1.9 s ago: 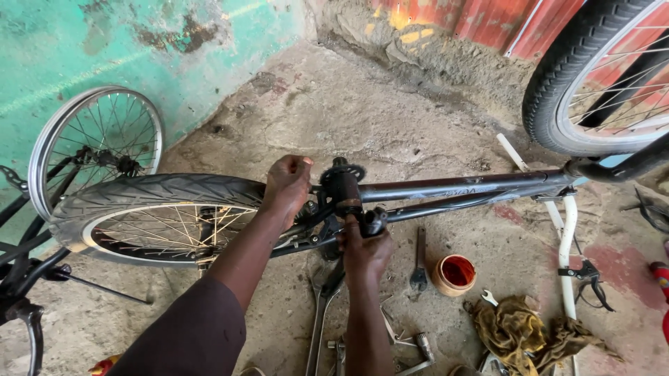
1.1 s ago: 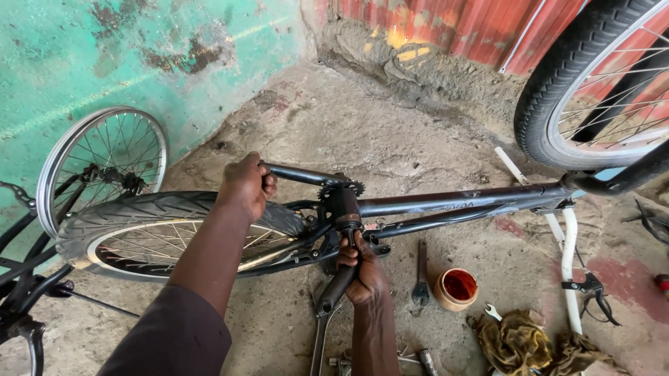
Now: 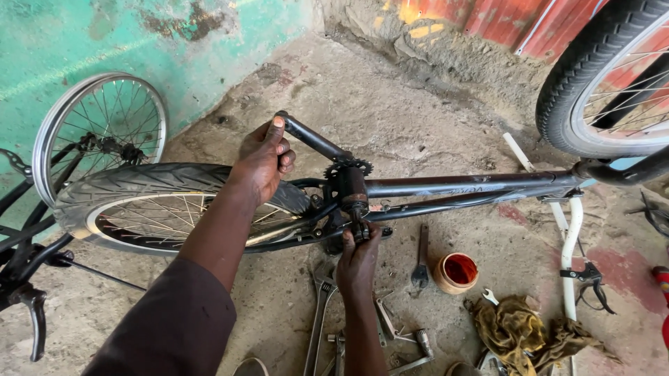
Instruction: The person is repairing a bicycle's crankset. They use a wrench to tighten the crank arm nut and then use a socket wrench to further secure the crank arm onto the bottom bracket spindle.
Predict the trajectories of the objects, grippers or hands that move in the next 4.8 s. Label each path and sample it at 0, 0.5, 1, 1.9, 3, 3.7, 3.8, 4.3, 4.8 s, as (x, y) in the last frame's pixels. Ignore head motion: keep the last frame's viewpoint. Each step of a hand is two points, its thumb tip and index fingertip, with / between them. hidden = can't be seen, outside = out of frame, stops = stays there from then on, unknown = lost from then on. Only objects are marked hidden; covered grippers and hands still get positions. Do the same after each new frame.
black crank arm with sprocket: (314, 140) (317, 138) (373, 115) (370, 113) (402, 135) (399, 148) (399, 149) (396, 156) (377, 129)
plain black crank arm: (359, 234) (360, 232) (370, 236) (366, 221) (331, 234) (334, 239) (339, 241) (336, 253) (339, 246)
left hand: (279, 119)/(288, 124) (287, 119)/(292, 117) (377, 131)/(371, 132) (377, 129)/(371, 135) (367, 140)/(359, 158) (372, 141)/(363, 153) (358, 129)/(354, 131) (339, 97)/(350, 99) (309, 201)/(313, 200)
right hand: (349, 233)/(359, 224) (350, 234)/(357, 223) (359, 239)/(371, 227) (352, 215)/(366, 214) (361, 219)/(347, 222) (365, 217)/(337, 228) (361, 221)/(340, 235) (360, 226)/(353, 232) (348, 227)/(364, 234)

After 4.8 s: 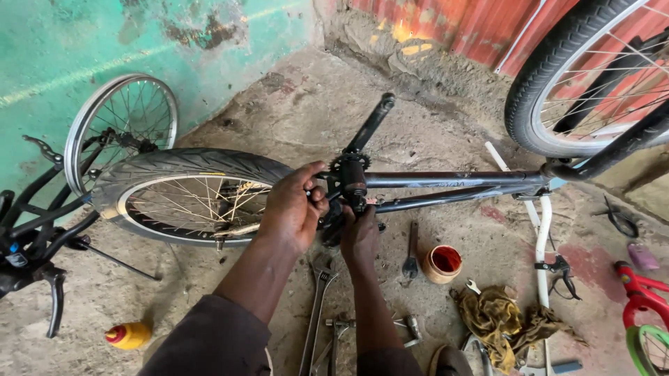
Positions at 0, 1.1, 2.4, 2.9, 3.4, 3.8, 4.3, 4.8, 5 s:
plain black crank arm: (337, 225) (345, 223) (353, 217) (353, 216) (355, 215) (355, 214) (353, 211) (352, 212) (348, 217)
left hand: (318, 166)/(320, 167) (334, 218)/(339, 218) (347, 214)/(349, 219) (349, 214)/(349, 219) (351, 212)/(349, 218) (353, 215)/(353, 221) (356, 214)/(351, 222) (360, 206)/(350, 215) (334, 207)/(340, 215)
right hand: (345, 207)/(358, 215) (362, 225)/(363, 225) (359, 225)/(366, 223) (355, 223)/(364, 224) (362, 219)/(366, 222) (371, 219)/(357, 225) (373, 221)/(350, 228) (358, 217)/(366, 223) (370, 219)/(346, 228)

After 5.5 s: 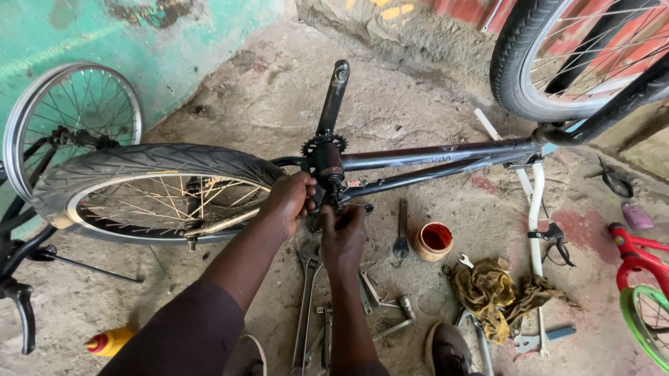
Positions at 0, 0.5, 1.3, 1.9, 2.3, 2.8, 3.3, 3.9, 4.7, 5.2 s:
silver wrench with flat handle and thin shaft: (368, 290) (368, 290) (351, 275) (329, 288) (320, 269) (335, 288) (339, 274) (335, 271) (330, 289) (342, 272)
left hand: (307, 180)/(315, 184) (316, 180)/(319, 188) (323, 243)/(308, 255) (321, 229)/(330, 233) (327, 210)/(334, 217) (342, 230)/(347, 239) (345, 227)/(351, 238) (346, 233)/(342, 249) (359, 248)/(339, 260) (344, 226)/(341, 246)
right hand: (327, 208)/(340, 215) (320, 221)/(332, 231) (373, 252)/(362, 261) (398, 216)/(378, 225) (358, 236)/(342, 255) (342, 247)/(344, 252) (341, 257)/(334, 270) (349, 253)/(339, 271) (343, 255)/(336, 263) (344, 271)/(355, 266)

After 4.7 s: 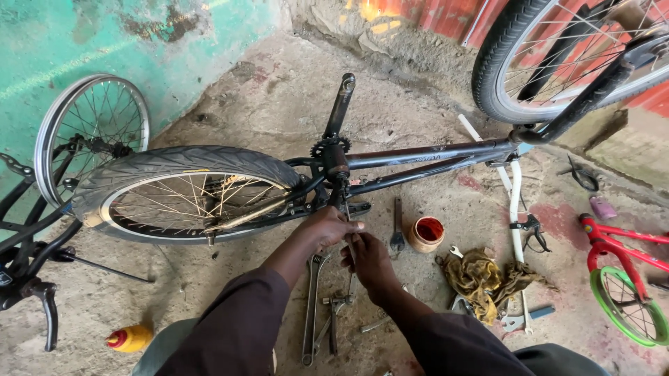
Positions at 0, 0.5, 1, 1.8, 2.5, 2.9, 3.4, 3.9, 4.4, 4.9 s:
silver wrench with flat handle and thin shaft: (351, 245) (357, 236) (355, 230) (352, 228) (357, 232) (354, 235) (353, 230) (354, 230) (352, 237) (354, 231)
left hand: (365, 227)/(347, 239) (350, 211)/(346, 230) (352, 231)/(348, 236) (356, 226)/(353, 238) (358, 223)/(344, 240) (356, 224)/(347, 237) (360, 228)/(352, 232) (357, 212)/(335, 225) (362, 230)/(339, 237) (358, 225)/(353, 235)
right hand: (352, 233)/(344, 243) (352, 248)/(361, 244) (365, 227)/(365, 221) (356, 225)/(358, 227) (355, 242)/(354, 243) (343, 250)/(363, 245) (355, 234)/(348, 244) (357, 237)/(357, 242) (345, 250)/(351, 249) (350, 232)/(352, 248)

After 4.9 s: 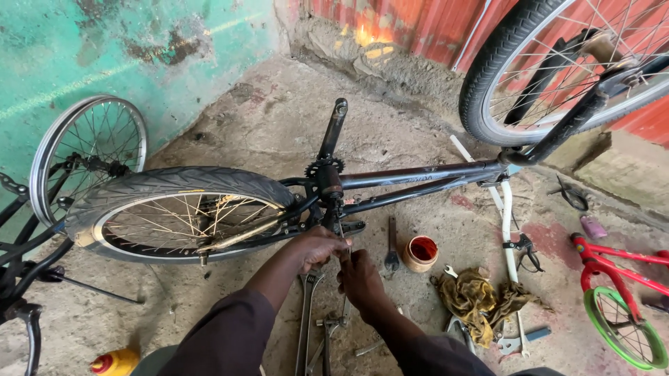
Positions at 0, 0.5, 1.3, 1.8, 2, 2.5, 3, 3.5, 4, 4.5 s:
black crank arm with sprocket: (332, 129) (332, 129) (322, 131) (305, 137) (312, 132) (318, 130) (317, 130) (307, 134) (348, 133) (354, 137)
plain black crank arm: (329, 216) (328, 218) (332, 219) (347, 221) (345, 224) (337, 215) (338, 209) (345, 223) (318, 218) (315, 220)
silver wrench with flat handle and thin shaft: (347, 249) (344, 248) (344, 251) (345, 249) (346, 249) (346, 246) (345, 250) (347, 248) (346, 257) (344, 263)
left hand: (351, 243)/(346, 253) (349, 250)/(345, 255) (336, 237)/(332, 227) (334, 212)/(329, 224) (342, 210)/(329, 223) (340, 217)/(329, 218) (342, 215)/(334, 197) (333, 207)/(333, 213) (343, 206)/(333, 218) (318, 188)/(324, 195)

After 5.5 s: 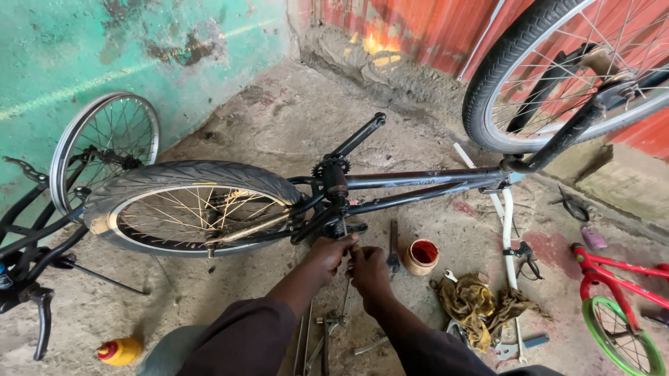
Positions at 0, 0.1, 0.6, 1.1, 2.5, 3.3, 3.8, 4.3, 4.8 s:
left hand: (354, 236)/(355, 252) (358, 240)/(342, 259) (354, 240)/(354, 245) (363, 233)/(352, 252) (363, 245)/(347, 252) (370, 244)/(344, 256) (361, 251)/(346, 248) (356, 246)/(352, 248) (355, 247)/(353, 246)
right hand: (357, 248)/(358, 254) (346, 262)/(361, 258) (365, 245)/(346, 262) (358, 251)/(348, 262) (352, 254)/(357, 260) (345, 257)/(357, 259) (357, 256)/(347, 268) (359, 258)/(359, 257) (373, 246)/(347, 262)

